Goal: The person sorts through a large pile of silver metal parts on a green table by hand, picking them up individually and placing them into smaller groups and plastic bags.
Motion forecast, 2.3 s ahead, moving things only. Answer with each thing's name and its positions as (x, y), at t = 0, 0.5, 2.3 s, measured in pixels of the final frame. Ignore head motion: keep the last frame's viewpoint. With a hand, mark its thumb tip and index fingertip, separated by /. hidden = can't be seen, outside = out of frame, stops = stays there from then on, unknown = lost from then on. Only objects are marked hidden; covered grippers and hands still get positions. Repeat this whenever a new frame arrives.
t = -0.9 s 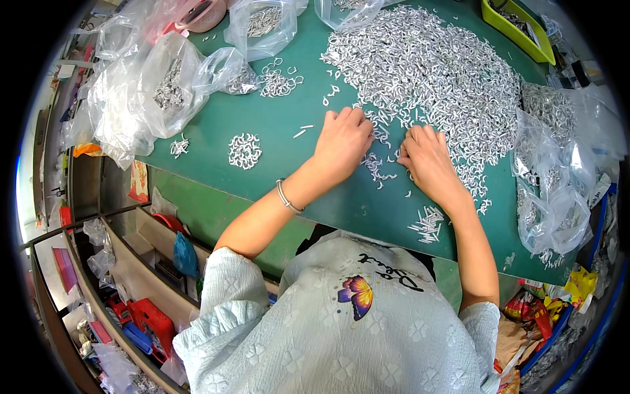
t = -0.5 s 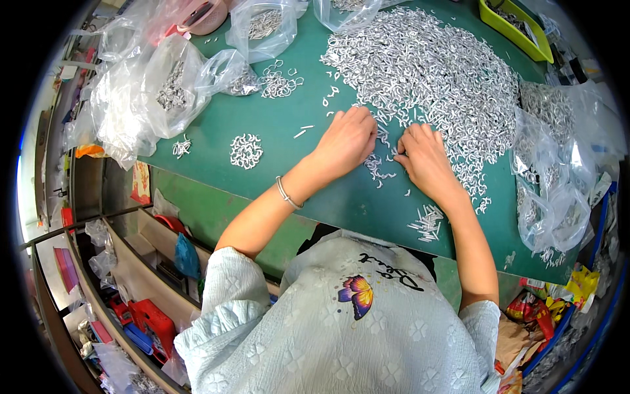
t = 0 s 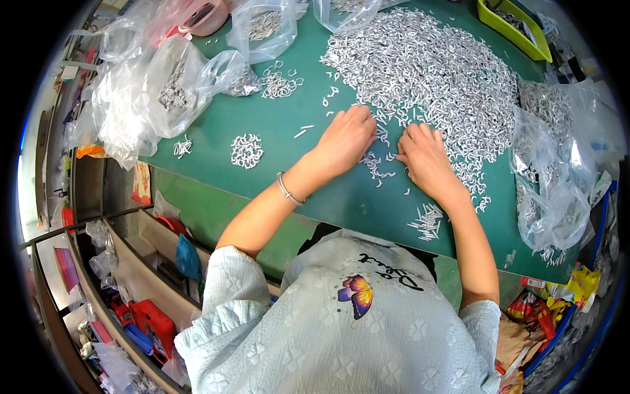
small straight silver metal part: (374, 126) (418, 209) hidden
left hand: (371, 139)/(370, 133) (408, 217)/(411, 210) (358, 139)/(354, 129)
right hand: (402, 156)/(403, 151) (434, 213)/(437, 210) (414, 190)/(417, 190)

